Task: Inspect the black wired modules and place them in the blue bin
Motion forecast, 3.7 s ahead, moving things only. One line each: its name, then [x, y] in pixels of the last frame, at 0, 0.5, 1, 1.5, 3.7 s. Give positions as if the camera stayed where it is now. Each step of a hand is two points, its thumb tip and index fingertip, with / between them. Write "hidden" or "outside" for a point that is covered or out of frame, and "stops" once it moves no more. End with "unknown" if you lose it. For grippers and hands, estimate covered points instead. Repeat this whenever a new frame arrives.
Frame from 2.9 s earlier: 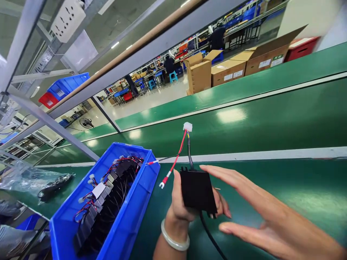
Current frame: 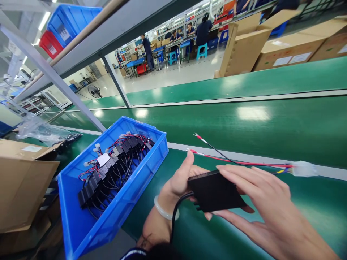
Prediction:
black wired module: [215, 191] [216, 191] [218, 191] [219, 194] [230, 171]
left hand: [184, 149]/[205, 189] [186, 148]/[207, 188] [188, 150]/[206, 186] [185, 147]/[209, 188] [212, 160]/[210, 152]
right hand: [215, 202]/[217, 170] [219, 203]/[224, 169] [217, 202]/[223, 167] [220, 203]/[223, 171] [226, 154]/[204, 170]

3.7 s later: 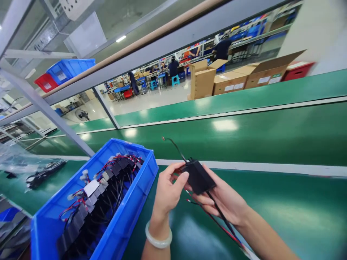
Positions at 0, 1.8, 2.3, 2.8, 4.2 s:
black wired module: [197, 177] hidden hidden outside outside
black wired module: hidden [132, 163] [130, 148] [181, 176] outside
right hand: [195, 164]/[184, 182] [133, 168]/[134, 167] [125, 144]/[130, 143] [175, 162]/[181, 156] unknown

